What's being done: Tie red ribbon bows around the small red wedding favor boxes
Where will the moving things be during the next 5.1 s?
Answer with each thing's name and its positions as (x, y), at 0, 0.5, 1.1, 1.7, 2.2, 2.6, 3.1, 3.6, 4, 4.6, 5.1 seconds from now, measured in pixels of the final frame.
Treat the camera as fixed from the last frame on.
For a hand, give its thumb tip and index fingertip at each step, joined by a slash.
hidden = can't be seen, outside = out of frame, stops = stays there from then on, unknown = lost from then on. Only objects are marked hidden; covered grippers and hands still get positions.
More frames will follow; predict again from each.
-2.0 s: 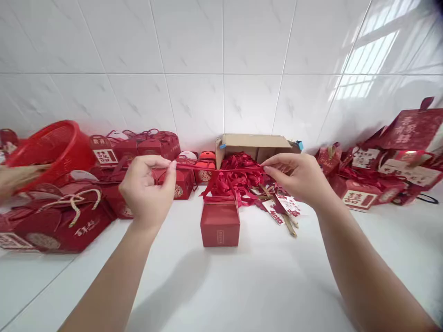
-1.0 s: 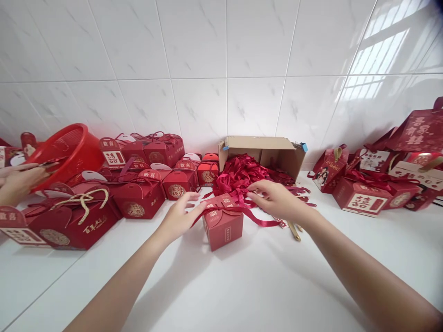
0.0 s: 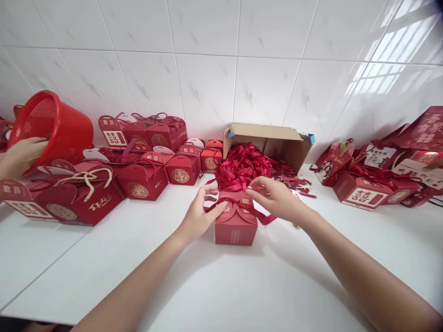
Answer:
small red favor box with petal top: (235, 220) (232, 222) (233, 221) (233, 221) (236, 232) (239, 233) (239, 233) (239, 233) (239, 233) (231, 234) (231, 235)
red satin ribbon: (234, 203) (230, 200) (232, 201) (232, 206) (246, 210) (246, 188) (243, 195) (239, 215) (237, 215) (234, 206) (232, 207)
left hand: (225, 201)/(218, 192) (224, 201)/(221, 193) (220, 192)/(220, 207) (221, 204)/(204, 215) (223, 211)/(218, 205) (242, 197)/(239, 204) (233, 192)/(229, 195) (232, 212)/(212, 218) (226, 212)/(209, 222) (232, 182)/(234, 185) (224, 204)/(222, 208)
right hand: (247, 190)/(249, 190) (234, 220)/(224, 195) (246, 201)/(255, 201) (245, 210)/(259, 215) (256, 193)/(265, 208) (257, 193)/(253, 195) (239, 206)/(248, 212) (244, 218)/(240, 226) (242, 208)/(241, 212) (231, 208)/(240, 223) (236, 203)/(242, 194)

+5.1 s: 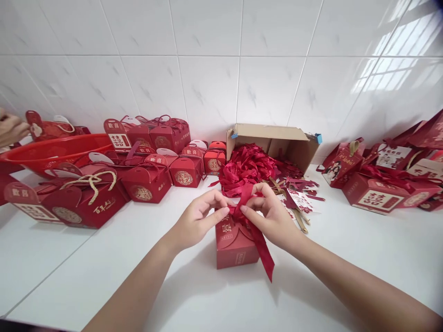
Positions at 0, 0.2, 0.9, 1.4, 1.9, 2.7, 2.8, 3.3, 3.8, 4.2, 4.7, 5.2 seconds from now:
small red favor box with petal top: (236, 241) (235, 242) (240, 243) (231, 239) (231, 243) stops
red satin ribbon: (236, 211) (237, 211) (238, 215) (239, 212) (232, 217) (223, 225) (223, 225) (230, 232) (230, 231) (233, 229) (236, 227) (237, 224)
left hand: (228, 208)/(226, 212) (234, 215)/(226, 213) (234, 210)/(225, 212) (236, 215)/(237, 211) (223, 214)/(230, 214) (224, 221)/(234, 218) (226, 221)/(233, 219) (224, 211)/(223, 216) (225, 225)/(215, 233) (232, 216)/(226, 227) (238, 220)/(226, 228) (239, 224)/(232, 222)
right hand: (241, 208)/(247, 198) (241, 209)/(254, 202) (236, 216)/(238, 226) (236, 207)/(237, 222) (246, 219)/(234, 208) (247, 223)/(222, 222) (246, 226)/(221, 226) (239, 239)/(223, 240) (239, 240)/(225, 241) (235, 240)/(227, 242) (247, 217)/(242, 226) (255, 211)/(252, 223)

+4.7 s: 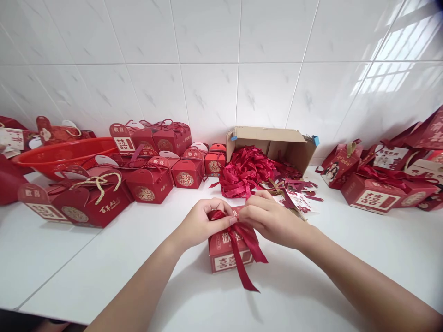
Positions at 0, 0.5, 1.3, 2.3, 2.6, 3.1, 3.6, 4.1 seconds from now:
small red favor box with petal top: (230, 243) (230, 243) (234, 245) (236, 248) (240, 250) (240, 253) (240, 252) (436, 232)
red satin ribbon: (235, 224) (235, 221) (238, 221) (238, 228) (238, 227) (237, 231) (237, 229) outside
left hand: (237, 218)/(225, 226) (238, 221)/(231, 220) (238, 220)/(236, 217) (240, 240)/(235, 223) (240, 217)/(229, 225) (243, 218)/(224, 221) (241, 216)/(223, 217) (209, 181)/(225, 195)
right hand: (246, 215)/(240, 223) (252, 210)/(250, 221) (258, 206)/(248, 218) (263, 210)/(258, 206) (242, 222)/(240, 225) (238, 232)/(235, 236) (240, 232)/(240, 237) (259, 195)/(256, 202)

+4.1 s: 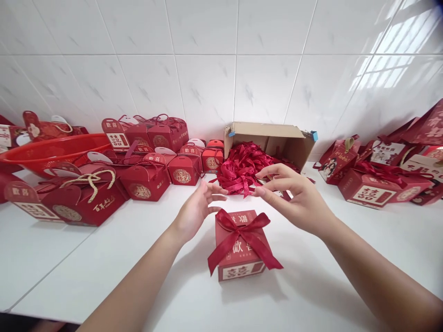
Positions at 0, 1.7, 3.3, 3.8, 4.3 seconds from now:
left hand: (206, 177)/(223, 192) (206, 189)/(202, 190) (221, 202)/(218, 198) (200, 186)/(201, 181) (222, 195)/(220, 198)
right hand: (258, 191)/(254, 199) (381, 141)/(354, 141) unknown

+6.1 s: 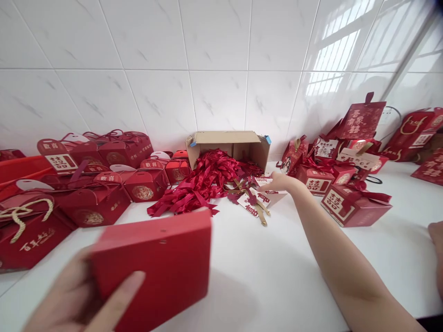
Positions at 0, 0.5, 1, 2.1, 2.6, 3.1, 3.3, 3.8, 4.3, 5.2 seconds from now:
plain red tapered gift box: hidden (196, 264) (190, 268) (184, 276) (185, 279) (187, 274) (187, 274) (187, 273) (186, 275) (197, 291)
white printed wedding card: (266, 186) (207, 194) (177, 263) (171, 265) (170, 267) (174, 264) (175, 264) (172, 264) (171, 268) (194, 285)
dark red handle strap: hidden hidden hidden hidden hidden hidden (248, 192) (232, 191) (218, 193) (200, 252)
right hand: (258, 190)/(269, 180) (214, 228)/(208, 177) (195, 245)/(181, 233) (179, 256)/(177, 253) (178, 256)/(176, 257) (266, 205)/(254, 200) (259, 209)/(251, 202) (239, 192)/(228, 190) (226, 189)/(214, 185) (198, 248)/(196, 246)

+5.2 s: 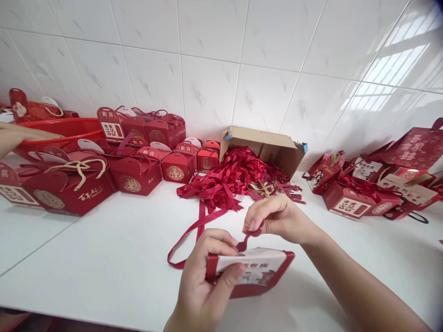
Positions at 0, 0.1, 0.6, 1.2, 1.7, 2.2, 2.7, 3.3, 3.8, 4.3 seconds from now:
plain red tapered gift box: (249, 275) (258, 279) (262, 281) (231, 263) (225, 258) (226, 261) (232, 258) (233, 258) (233, 289) (228, 291)
white printed wedding card: (249, 268) (260, 274) (266, 275) (231, 252) (228, 246) (225, 249) (235, 246) (236, 248) (238, 282) (230, 288)
dark red handle strap: (248, 239) (250, 247) (249, 246) (247, 221) (248, 227) (245, 235) (248, 237) (248, 232) (239, 228) (247, 219)
left hand: (238, 261)/(233, 261) (245, 270)/(239, 270) (247, 268)/(247, 265) (218, 243)/(215, 242) (221, 239)/(217, 234) (223, 245)/(222, 239) (231, 254)/(232, 248) (236, 263)/(238, 251) (193, 232)/(218, 256) (220, 199)/(224, 202)
right hand: (254, 234)/(250, 233) (255, 245)/(250, 243) (251, 243)/(249, 240) (262, 219)/(265, 212) (254, 230)/(236, 245) (255, 236)/(236, 253) (260, 253)/(248, 264) (264, 236)/(250, 247) (258, 248)/(250, 267) (257, 263)/(245, 258)

